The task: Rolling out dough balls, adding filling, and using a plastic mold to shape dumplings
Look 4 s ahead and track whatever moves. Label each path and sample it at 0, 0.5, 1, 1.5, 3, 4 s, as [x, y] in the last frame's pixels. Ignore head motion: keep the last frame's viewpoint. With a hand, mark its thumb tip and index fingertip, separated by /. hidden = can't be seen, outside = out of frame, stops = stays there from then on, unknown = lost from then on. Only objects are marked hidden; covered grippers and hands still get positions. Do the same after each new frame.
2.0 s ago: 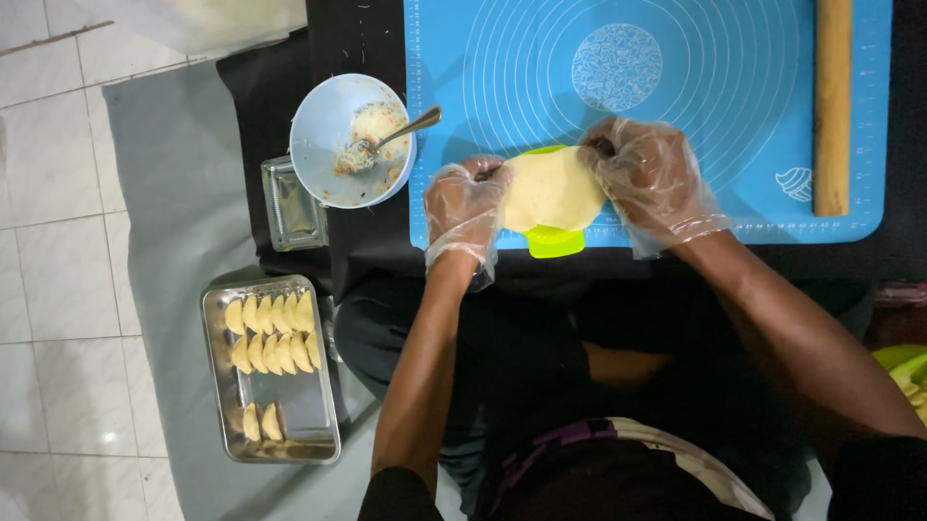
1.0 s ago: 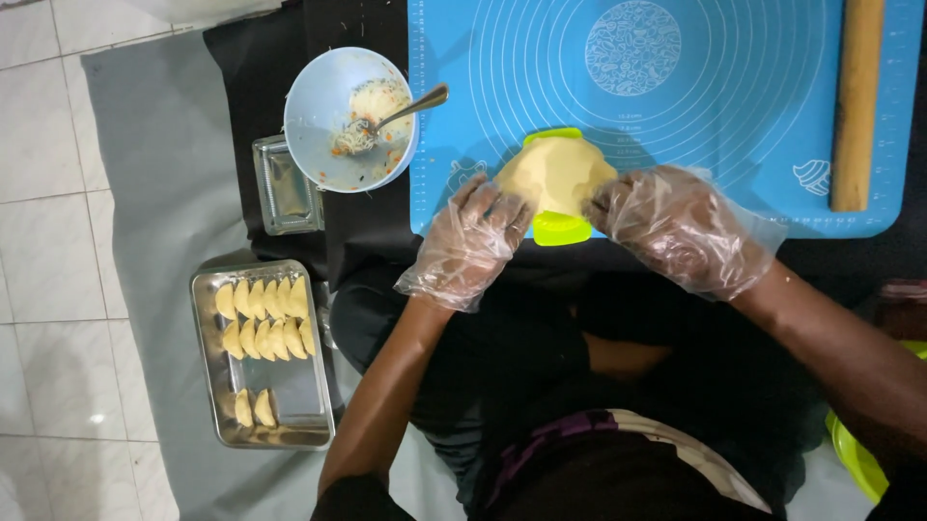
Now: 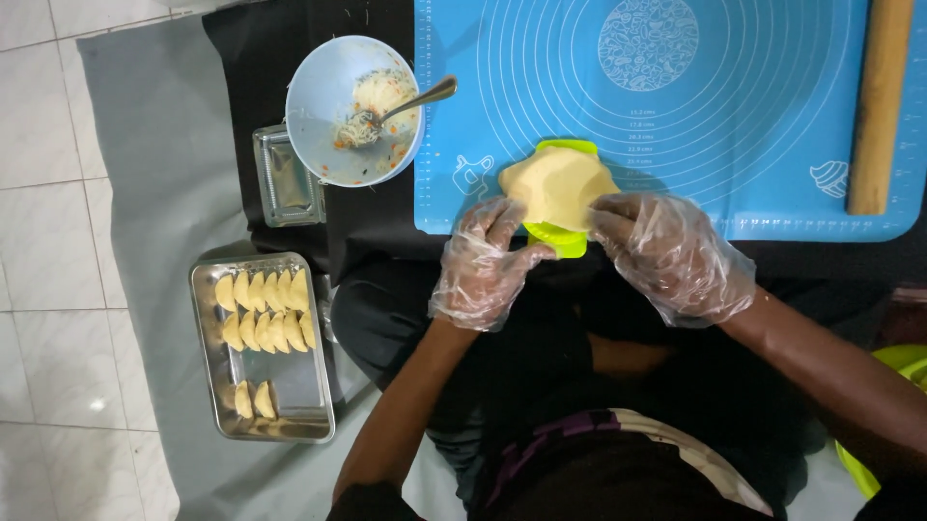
small piece of pale dough: [559, 185] [565, 182] [561, 177] [567, 169] [545, 161] [557, 200]
lime green dumpling mold: [561, 203] [565, 196] [566, 195] [570, 159] [557, 180] [557, 180]
left hand: [556, 254]/[525, 208] [549, 238]/[523, 208] [566, 244]/[548, 195] [571, 221]/[564, 200] [499, 153]/[499, 145] [525, 201]/[510, 193]
right hand: [597, 229]/[594, 221] [600, 250]/[593, 228] [596, 234]/[584, 218] [612, 243]/[590, 206] [563, 145]/[560, 153] [597, 198]/[589, 195]

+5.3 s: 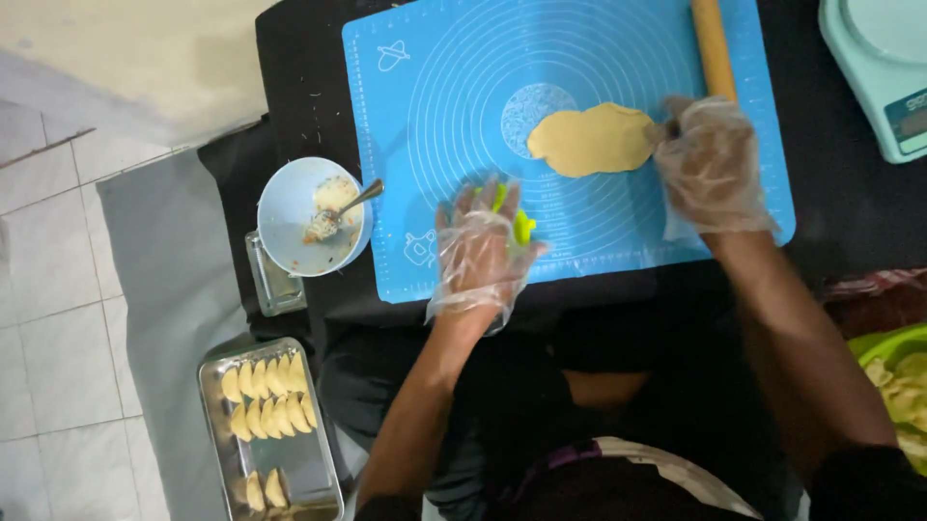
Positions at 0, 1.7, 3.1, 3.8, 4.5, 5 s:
small piece of pale dough: [592, 140] [602, 141] [583, 155] [611, 155] [581, 208] [618, 221]
lime green dumpling mold: [503, 217] [423, 243] stops
wooden rolling pin: [716, 65] [722, 73] [633, 127] [618, 145] [679, 151] [660, 142]
left hand: [552, 237]/[517, 179] [505, 152]/[529, 121] [556, 74]/[535, 27] [585, 174]/[557, 152] [566, 190]/[564, 180] [609, 206]/[595, 163]
right hand: [656, 122]/[666, 103] [719, 95]/[771, 80] [631, 134]/[606, 102] [647, 160]/[637, 138] [644, 180]/[641, 136] [617, 224]/[619, 201]

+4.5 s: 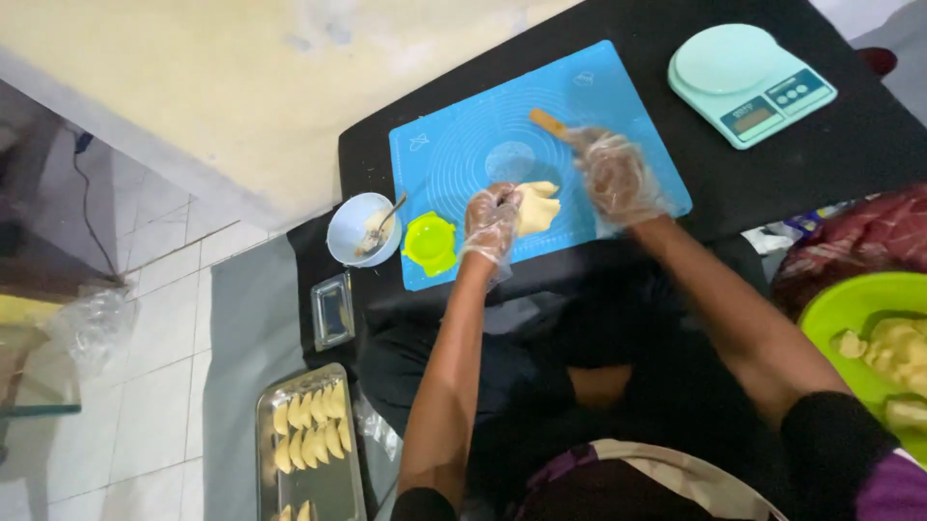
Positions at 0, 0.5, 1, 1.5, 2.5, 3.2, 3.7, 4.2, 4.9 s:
small piece of pale dough: [533, 207] [549, 198] [535, 179] hidden hidden [503, 142] [503, 139] [511, 147] [513, 150]
left hand: [518, 189]/[518, 185] [541, 187]/[528, 157] [536, 177]/[536, 182] [540, 182]/[543, 188] [481, 132]/[502, 110] [523, 153]/[513, 144] [511, 152]/[507, 140] [518, 152]/[506, 139] [516, 148]/[513, 146]
right hand: [555, 157]/[547, 125] [544, 194]/[544, 178] [525, 181]/[531, 152] [545, 140]/[542, 161] [508, 149]/[511, 122] [491, 143]/[485, 119] [482, 137]/[490, 108] [494, 146]/[491, 143] [492, 152]/[499, 144]

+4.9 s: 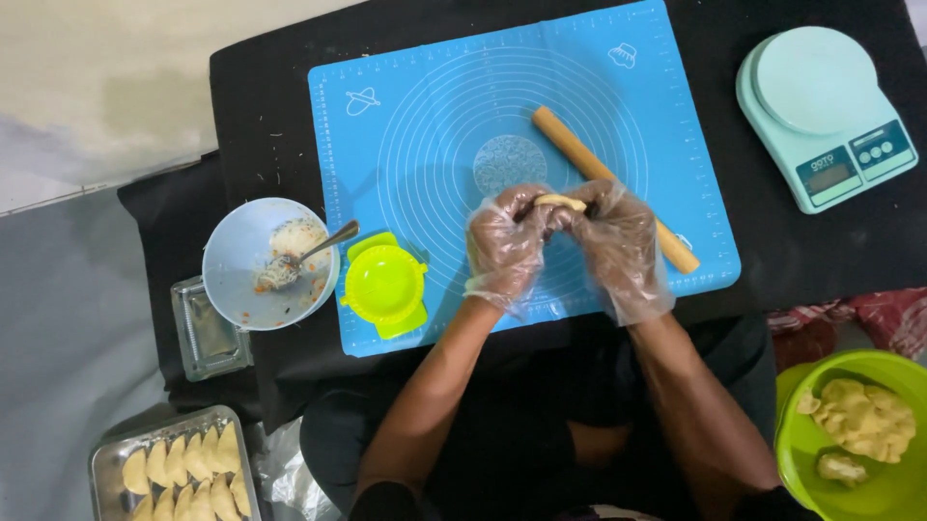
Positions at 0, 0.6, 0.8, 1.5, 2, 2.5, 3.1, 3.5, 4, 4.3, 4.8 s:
small piece of pale dough: [559, 203] [555, 205] [552, 195] [550, 207] [560, 204] [554, 197] [555, 215] [556, 211] [553, 210] [538, 206] [554, 199]
wooden rolling pin: [616, 190] [616, 190] [616, 190] [616, 190] [616, 190] [616, 190] [616, 190] [616, 190] [616, 190] [616, 190] [645, 171]
left hand: [556, 194]/[552, 192] [545, 196]/[539, 188] [546, 195]/[541, 184] [556, 202]/[548, 203] [560, 203]/[555, 206] [527, 194]/[532, 187] [546, 192]/[545, 197] [562, 196]/[550, 200] [553, 196]/[543, 197] [529, 191]/[523, 195] [537, 216]/[554, 191]
right hand: [540, 209]/[548, 197] [560, 197]/[553, 173] [545, 214]/[550, 196] [564, 201]/[562, 202] [570, 189]/[558, 189] [529, 208]/[549, 201] [545, 201]/[557, 202] [559, 185]/[556, 192] [558, 198]/[559, 193] [550, 205]/[555, 187] [601, 185]/[613, 151]

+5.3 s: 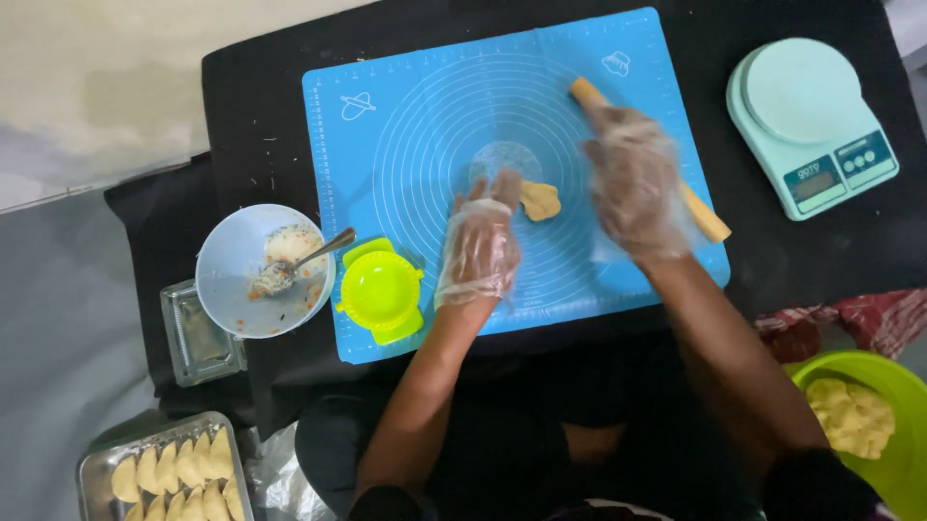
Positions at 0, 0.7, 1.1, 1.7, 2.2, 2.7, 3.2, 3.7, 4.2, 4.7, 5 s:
small piece of pale dough: [539, 200] [539, 200] [539, 200] [521, 214] [528, 217] [536, 222] [533, 211] [534, 193] [534, 193] [538, 187] [540, 184]
wooden rolling pin: [650, 159] [648, 168] [648, 168] [648, 168] [648, 168] [648, 168] [648, 168] [648, 168] [609, 164] [584, 180] [568, 175]
left hand: [500, 231]/[514, 177] [474, 245]/[454, 186] [458, 240]/[446, 196] [468, 232]/[446, 185] [476, 220]/[457, 170] [469, 239]/[456, 186] [471, 242]/[458, 187] [463, 220]/[459, 182] [497, 197]/[489, 144] [546, 150]/[519, 106] [524, 134]/[502, 89]
right hand: [580, 145]/[584, 108] [437, 163]/[472, 89] [489, 126]/[514, 75] [454, 139]/[483, 73] [453, 170]/[485, 96] [473, 146]/[509, 77] [484, 127]/[522, 69] [581, 98]/[584, 46] [608, 155]/[613, 153] [577, 187]/[570, 144] [561, 180]/[539, 145]

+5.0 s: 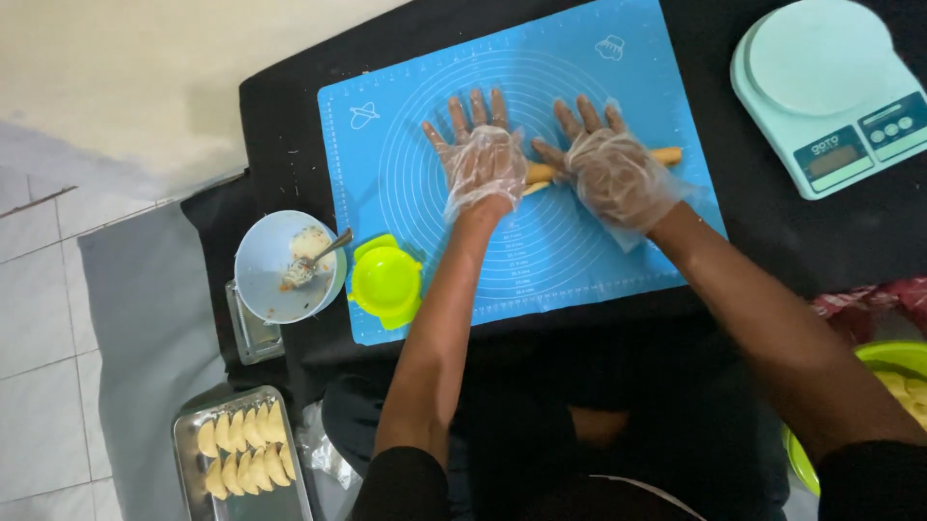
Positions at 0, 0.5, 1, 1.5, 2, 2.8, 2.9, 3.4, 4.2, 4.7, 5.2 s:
wooden rolling pin: [574, 168] [575, 171] [573, 172] [573, 189] [591, 210] [561, 155] [560, 152] [561, 139] [542, 177] [544, 202] [543, 202]
left hand: [518, 131]/[494, 89] [523, 143]/[501, 107] [521, 157]/[505, 104] [520, 155]/[505, 101] [492, 144]/[478, 109] [501, 109]/[471, 78] [501, 102]/[469, 71] [495, 66]/[460, 34] [515, 104]/[496, 68] [544, 101]/[542, 56] [536, 99]/[554, 56]
right hand: [559, 175]/[535, 141] [569, 186]/[542, 148] [573, 188]/[541, 152] [565, 220]/[541, 180] [588, 222]/[563, 187] [549, 157]/[531, 125] [549, 149]/[533, 114] [557, 98]/[549, 41] [560, 180]/[557, 164] [562, 204]/[577, 178] [569, 218]/[584, 173]

